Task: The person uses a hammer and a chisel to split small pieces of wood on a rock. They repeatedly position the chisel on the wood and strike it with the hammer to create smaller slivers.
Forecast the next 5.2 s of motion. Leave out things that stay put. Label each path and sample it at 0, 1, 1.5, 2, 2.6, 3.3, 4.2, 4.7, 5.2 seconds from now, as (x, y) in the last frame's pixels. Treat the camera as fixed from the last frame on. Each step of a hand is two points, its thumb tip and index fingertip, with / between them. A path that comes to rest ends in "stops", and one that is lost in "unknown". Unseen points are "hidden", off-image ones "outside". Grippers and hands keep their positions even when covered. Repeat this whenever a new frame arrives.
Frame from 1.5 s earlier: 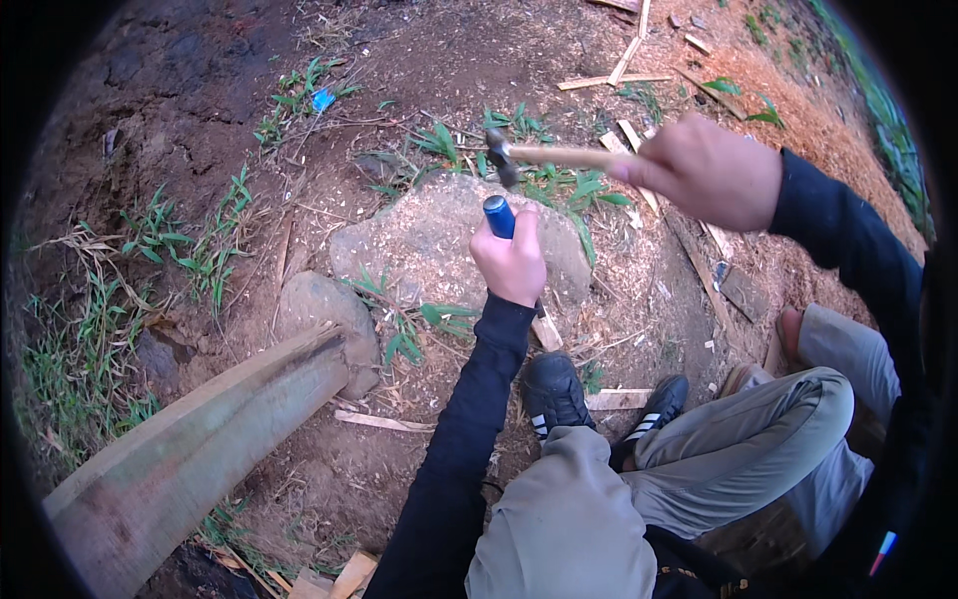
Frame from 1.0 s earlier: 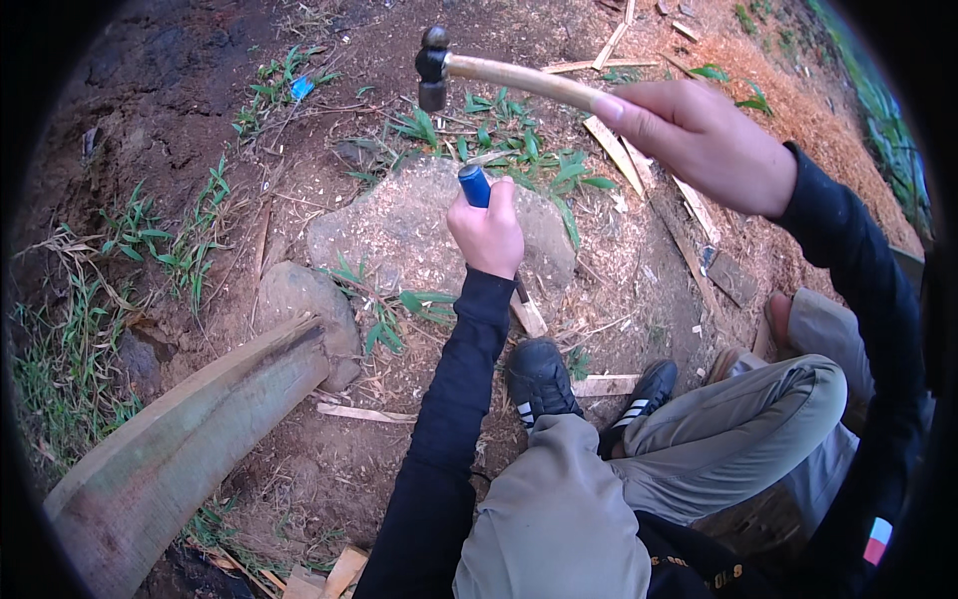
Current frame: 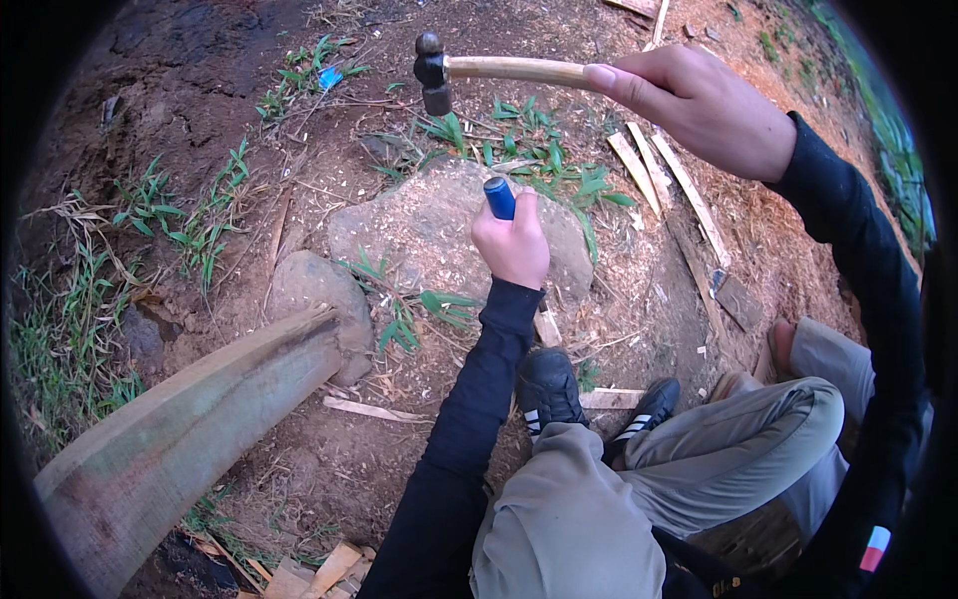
ball-peen hammer with wooden handle: (521, 69) (531, 106) (504, 73) (542, 66) (534, 73) (583, 155) (576, 29) (550, 63) (565, 89)
blue-handled chisel: (503, 207) (502, 208) (495, 208) (510, 202) (516, 206) (526, 212) (535, 209) (528, 213) (521, 214)
left hand: (525, 189)/(524, 214) (529, 194)/(527, 217) (526, 196)/(528, 212) (532, 192)/(530, 211) (539, 196)/(537, 219) (544, 202)/(541, 220) (553, 201)/(551, 221) (550, 205)/(547, 221) (544, 205)/(543, 223)
right hand: (596, 72)/(630, 102) (607, 102)/(582, 84) (601, 137)/(618, 121) (601, 131)/(633, 146) (601, 95)/(647, 118) (631, 133)/(651, 140) (639, 115)/(662, 129) (630, 125)/(655, 136) (631, 143)/(649, 146)

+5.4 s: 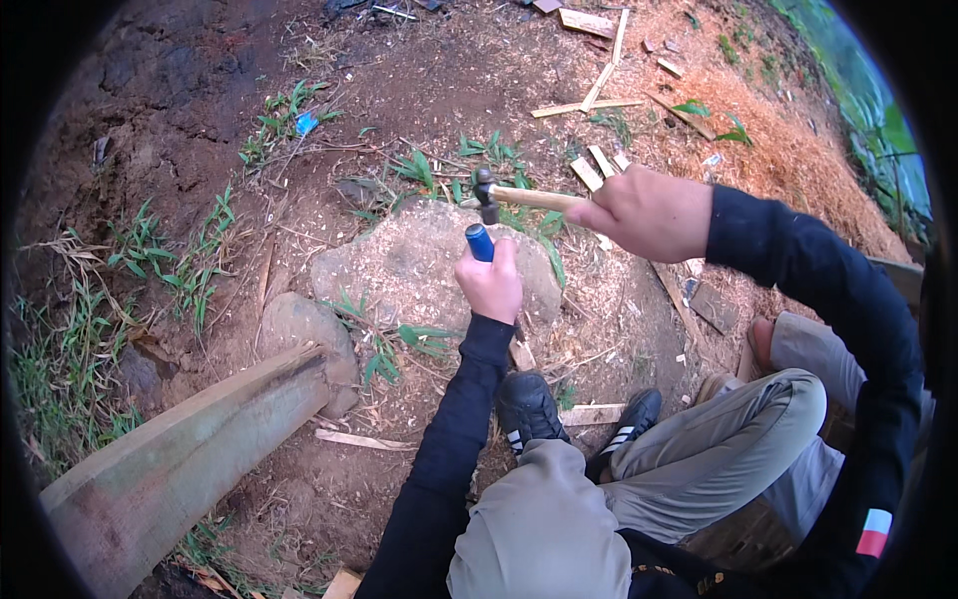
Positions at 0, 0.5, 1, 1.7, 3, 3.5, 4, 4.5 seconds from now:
ball-peen hammer with wooden handle: (536, 199) (513, 120) (547, 148) (470, 246) (469, 269) (483, 232) (593, 237) (665, 237)
blue-handled chisel: (482, 249) (491, 246) (508, 243) (505, 293) (536, 421) (462, 355) (431, 306) (367, 384)
small pale piece of wood: (521, 352) (521, 352) (521, 352) (521, 352) (516, 341) (509, 331) (562, 313) (606, 278)
left hand: (503, 234)/(505, 252) (509, 235)/(507, 253) (525, 239)/(521, 256) (530, 268)/(520, 289) (560, 407)/(545, 419) (443, 323)/(440, 351) (350, 274)/(358, 308) (341, 355)/(350, 388)
right hand: (580, 216)/(597, 211) (584, 170)/(561, 148) (593, 178)/(622, 218) (494, 288)/(503, 284) (482, 329)/(500, 306) (471, 300)/(502, 287) (551, 290)/(582, 291) (617, 249)/(630, 268)

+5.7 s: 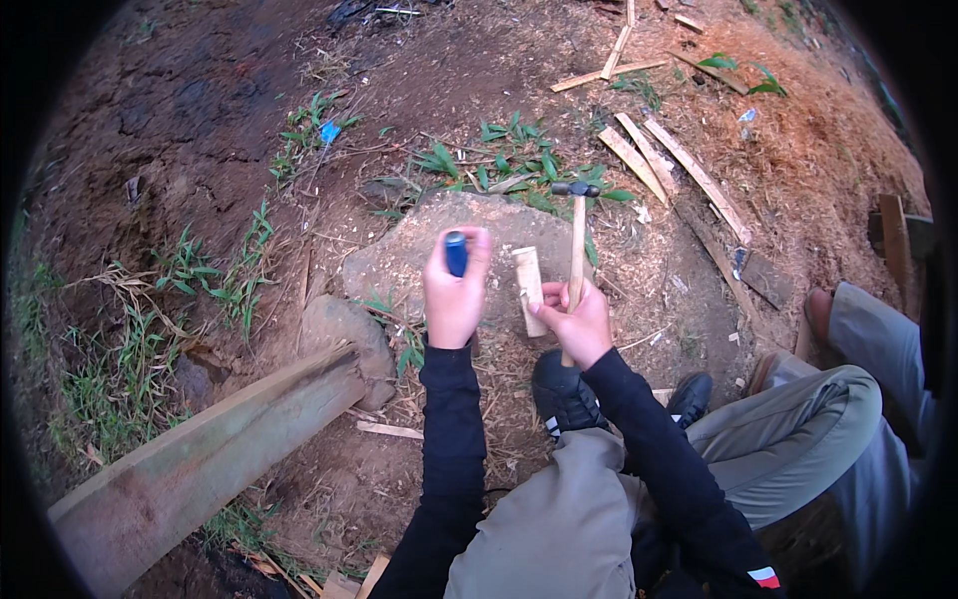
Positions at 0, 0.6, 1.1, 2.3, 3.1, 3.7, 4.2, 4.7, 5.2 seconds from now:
ball-peen hammer with wooden handle: (578, 255) (534, 236) (501, 224) (520, 255) (596, 241) (578, 337) (552, 373) (537, 359) (536, 277)
blue-handled chisel: (457, 262) (398, 327) (419, 362) (431, 382) (466, 408) (491, 361) (481, 363) (490, 368) (456, 322)
small pale piece of wood: (530, 291) (523, 289) (531, 299) (536, 337) (551, 334) stops
left hand: (478, 240)/(475, 239) (349, 314)/(379, 293) (373, 361)/(381, 334) (423, 348)/(440, 368) (474, 383)/(480, 392) (496, 334)/(497, 346) (505, 332)/(500, 350) (506, 336)/(508, 335) (449, 291)/(454, 315)
right hand: (532, 305)/(556, 300) (532, 298)/(544, 279) (513, 287)/(532, 271) (523, 307)/(548, 298) (585, 286)/(594, 305) (648, 363)/(677, 336) (619, 393)/(674, 350) (608, 374)/(655, 343) (629, 316)/(661, 295)

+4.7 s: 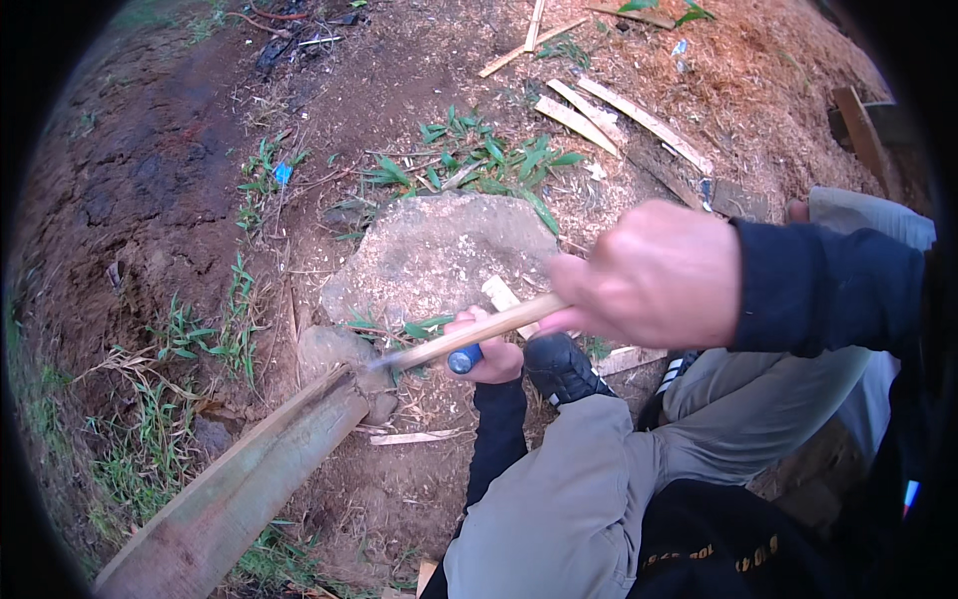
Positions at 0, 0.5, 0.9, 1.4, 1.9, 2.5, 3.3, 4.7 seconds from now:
ball-peen hammer with wooden handle: (479, 331) (450, 255) (464, 183) (472, 197) (474, 195) (470, 200) (459, 340) (460, 214)
blue-handled chisel: (472, 353) (425, 318) (444, 324) (417, 387) (444, 390) (451, 390) (464, 351) (440, 304)
left hand: (478, 320)/(483, 318) (412, 290)/(422, 312) (416, 300)/(420, 313) (411, 341)/(434, 365) (441, 349)/(457, 371) (450, 347)/(466, 367) (452, 308)/(465, 316) (451, 275)/(450, 292)
right hand: (553, 330)/(597, 288) (546, 267)/(582, 239) (566, 221)/(605, 221) (588, 232)/(631, 235) (591, 234)/(629, 237) (584, 235)/(624, 242) (574, 333)/(608, 282) (554, 236)/(602, 235)

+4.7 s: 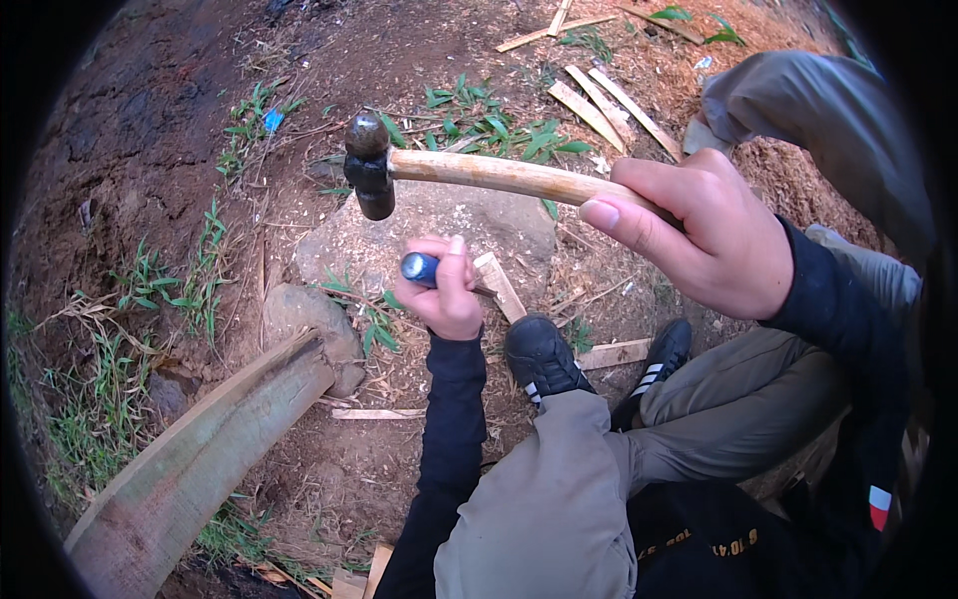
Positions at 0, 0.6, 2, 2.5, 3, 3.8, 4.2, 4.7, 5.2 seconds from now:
ball-peen hammer with wooden handle: (494, 174) (485, 218) (420, 117) (453, 19) (412, 121) (427, 75) (427, 137) (402, 12) (386, 91)
blue-handled chisel: (436, 274) (433, 274) (432, 253) (437, 235) (423, 228) (441, 219) (443, 218) (430, 201) (428, 204)
left hand: (452, 244)/(448, 263) (445, 250)/(444, 266) (447, 232)/(446, 244) (459, 211)/(456, 222) (442, 208)/(438, 217) (454, 205)/(454, 214) (461, 206)/(464, 215) (446, 192)/(443, 200) (443, 192)/(442, 200)
right hand: (600, 215)/(640, 226) (577, 242)/(628, 241) (529, 185)/(586, 178) (504, 107)/(564, 123) (504, 144)/(549, 155) (490, 83)/(531, 101) (478, 127)/(525, 117) (435, 49)/(495, 57) (431, 78)/(488, 79)

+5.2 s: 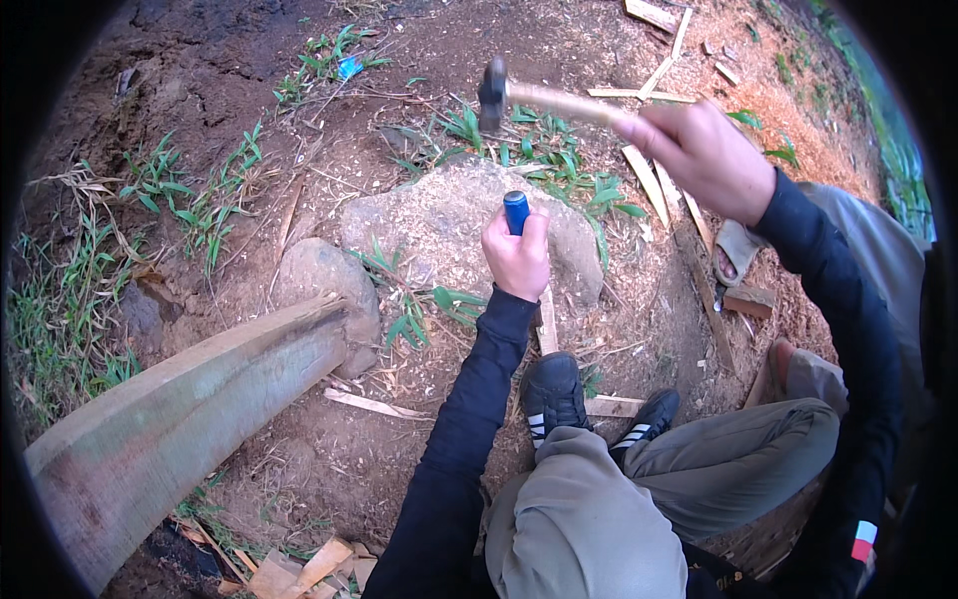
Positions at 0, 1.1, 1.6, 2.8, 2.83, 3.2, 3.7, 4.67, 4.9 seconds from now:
ball-peen hammer with wooden handle: (566, 103) (575, 138) (589, 23) (545, 240) (545, 240) (546, 240) hidden hidden (545, 243)
blue-handled chisel: (518, 217) (526, 222) (524, 220) (460, 283) (460, 283) (470, 288) stops
left hand: (538, 212)/(532, 218) (549, 217)/(546, 225) (539, 216)/(534, 221) (451, 252)/(451, 262) (453, 252)/(453, 262) (463, 256)/(465, 266) (472, 247)/(472, 262) stops
right hand: (626, 121)/(651, 143) (641, 124)/(667, 133) (640, 91)/(645, 114) (537, 293)/(571, 293) stops

